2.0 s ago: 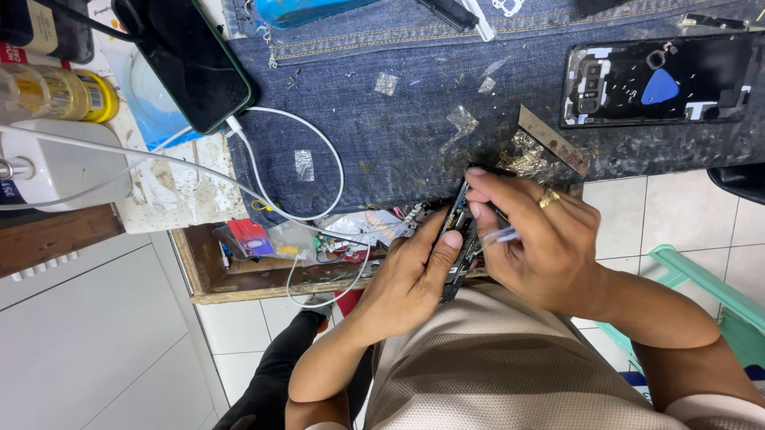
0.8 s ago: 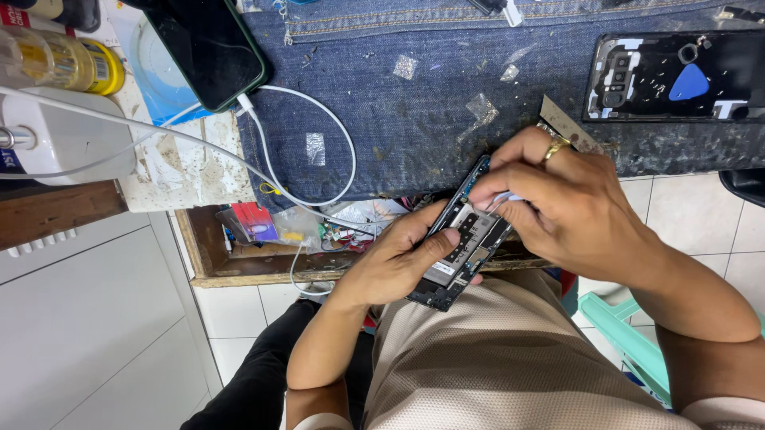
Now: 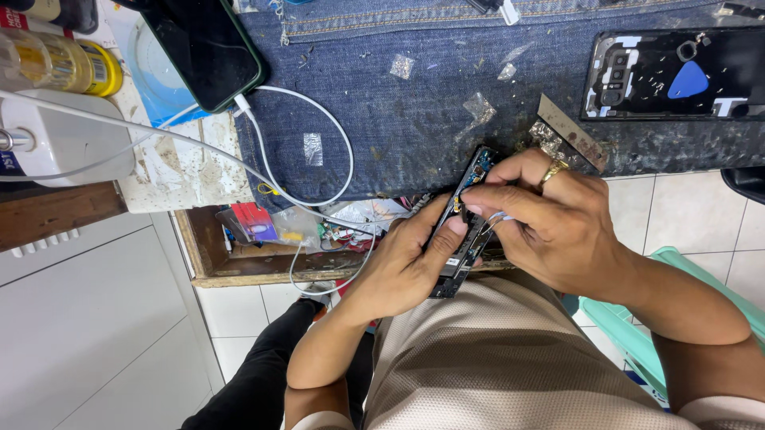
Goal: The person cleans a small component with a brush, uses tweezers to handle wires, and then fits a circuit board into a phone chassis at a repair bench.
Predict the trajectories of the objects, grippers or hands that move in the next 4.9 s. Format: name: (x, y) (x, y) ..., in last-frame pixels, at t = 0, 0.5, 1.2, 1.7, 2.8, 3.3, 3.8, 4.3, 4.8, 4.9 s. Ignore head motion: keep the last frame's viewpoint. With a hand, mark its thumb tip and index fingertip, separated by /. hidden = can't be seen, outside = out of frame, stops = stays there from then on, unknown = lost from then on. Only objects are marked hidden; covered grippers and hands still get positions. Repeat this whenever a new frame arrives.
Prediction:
opened phone chassis with battery and blue board: (464, 227) (464, 231) (443, 235) (460, 266) (401, 201) (401, 203) stops
curved metal tweezers: (500, 217) (501, 215) (554, 148) (548, 211) hidden hidden (482, 172) (492, 176) stops
tiny orange flex connector: hidden (463, 205) (514, 120) (493, 126) (493, 126) (493, 126) (493, 126) hidden hidden hidden
left hand: (462, 222)/(470, 192) (455, 216)/(481, 205) (425, 228)/(452, 213) (436, 259)/(476, 247) (414, 201)/(398, 162) (414, 198)/(399, 164) (414, 203)/(396, 163) (418, 205)/(399, 163) stops
right hand: (489, 206)/(472, 193) (483, 201)/(468, 190) (517, 135)/(520, 133) (505, 218)/(487, 191) (478, 187)/(463, 166) (472, 185)/(461, 164) (467, 182)/(465, 166) (471, 185)/(471, 176) stops

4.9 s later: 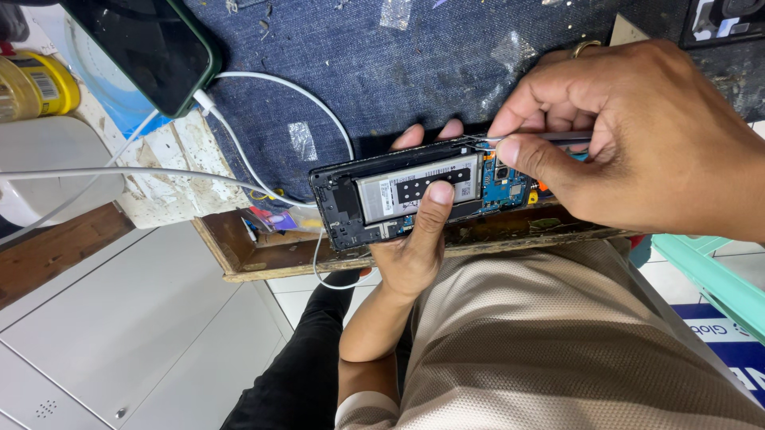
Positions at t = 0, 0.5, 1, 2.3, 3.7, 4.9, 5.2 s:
opened phone chassis with battery and blue board: (422, 191) (422, 190) (421, 191) (419, 190) (414, 200) (400, 218) (405, 224)
curved metal tweezers: (540, 139) (541, 138) (540, 140) (542, 143) (562, 95) (517, 128) (525, 147)
small silver metal strip: hidden hidden hidden hidden (504, 92) (450, 93) (450, 93)
left hand: (444, 186)/(418, 136) (445, 187)/(419, 136) (444, 189)/(418, 137) (441, 186)/(415, 135) (431, 200)/(405, 144) (416, 218)/(387, 167) (428, 224)/(400, 176)
right hand: (513, 153)/(508, 143) (508, 154)/(507, 136) (504, 153)/(504, 138) (505, 158)/(505, 144) (521, 101)/(519, 81) (465, 153)/(457, 130) (464, 191)/(459, 164)

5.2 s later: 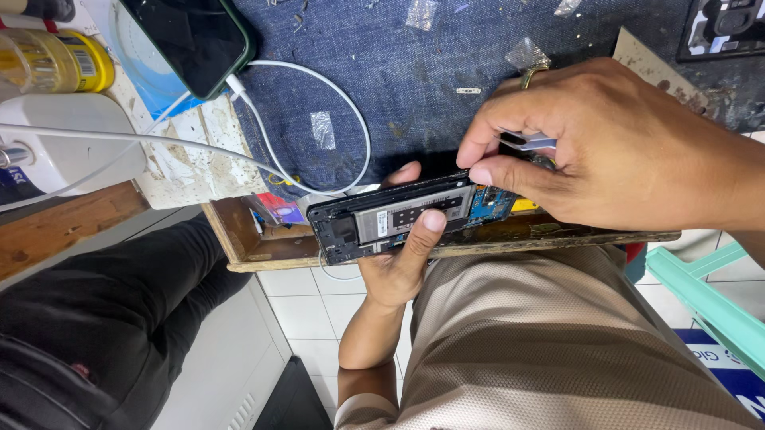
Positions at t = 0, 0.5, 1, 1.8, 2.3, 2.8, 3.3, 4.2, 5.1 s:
opened phone chassis with battery and blue board: (415, 215) (423, 218) (426, 220) (428, 219) (422, 211) (423, 214) (413, 199) hidden (415, 201)
curved metal tweezers: (533, 143) (522, 153) (519, 155) (532, 143) (544, 138) (543, 144) (492, 148) (480, 157) (485, 158)
left hand: (436, 218)/(410, 172) (446, 221)/(422, 179) (448, 225)/(426, 180) (444, 227)/(423, 178) (433, 215)/(409, 164) (435, 217)/(411, 167) (433, 194)/(408, 152) unknown
right hand: (476, 182)/(470, 158) (491, 188)/(481, 169) (492, 183)/(485, 173) (486, 194)/(484, 179) (483, 177)/(471, 162) (484, 181)/(470, 167) (508, 157)/(486, 137) (495, 170)/(471, 140) (495, 162)/(478, 136)

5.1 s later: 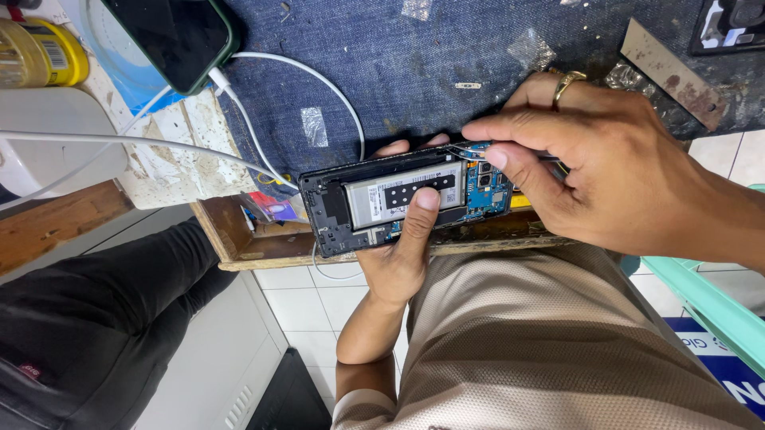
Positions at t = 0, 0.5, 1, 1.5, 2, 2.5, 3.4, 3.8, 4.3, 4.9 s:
opened phone chassis with battery and blue board: (408, 197) (412, 199) (414, 199) (413, 200) (411, 201) (410, 202) (411, 201) (409, 199) (418, 228) (424, 226)
curved metal tweezers: (480, 152) (557, 104) (490, 156) (511, 155) (519, 156) (518, 155) (521, 155) (523, 155) (548, 154) (529, 153)
left hand: (430, 193)/(403, 145) (423, 203)/(401, 147) (435, 195)/(409, 146) (436, 196)/(408, 146) (434, 196)/(407, 148) (435, 199)/(408, 152) (437, 196)/(407, 150) (431, 197)/(405, 149) (445, 236)/(432, 191) (452, 241)/(447, 194)
right hand: (491, 156)/(472, 129) (544, 120)/(523, 95) (495, 162)/(474, 136) (494, 166)/(502, 146) (488, 175)/(497, 151) (488, 171)/(496, 152) (489, 169)/(497, 151) (489, 165)/(499, 152) (494, 210)/(462, 177) (499, 216)/(453, 176)

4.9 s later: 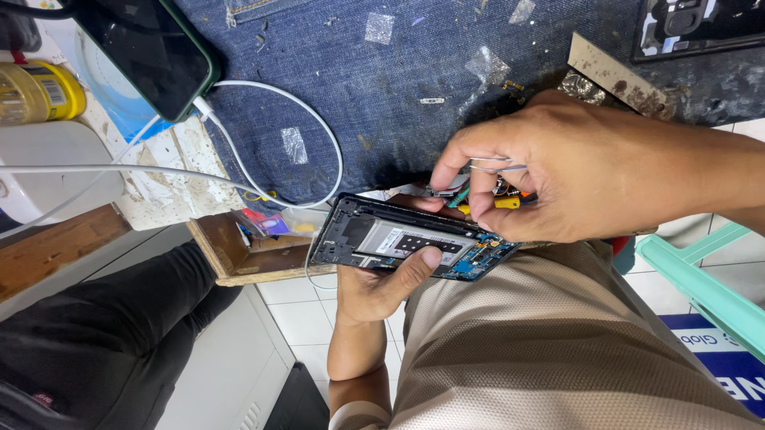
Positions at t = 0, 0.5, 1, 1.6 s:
opened phone chassis with battery and blue board: (409, 239) (401, 237) (403, 233) (407, 219)
curved metal tweezers: (504, 165) (504, 166) (521, 139) (549, 104)
left hand: (437, 252)/(431, 207) (429, 245)/(417, 200) (424, 243)/(411, 196) (423, 229)/(397, 168)
right hand: (479, 227)/(435, 190) (486, 233)/(435, 185) (478, 208)/(446, 165) (488, 176)/(484, 161)

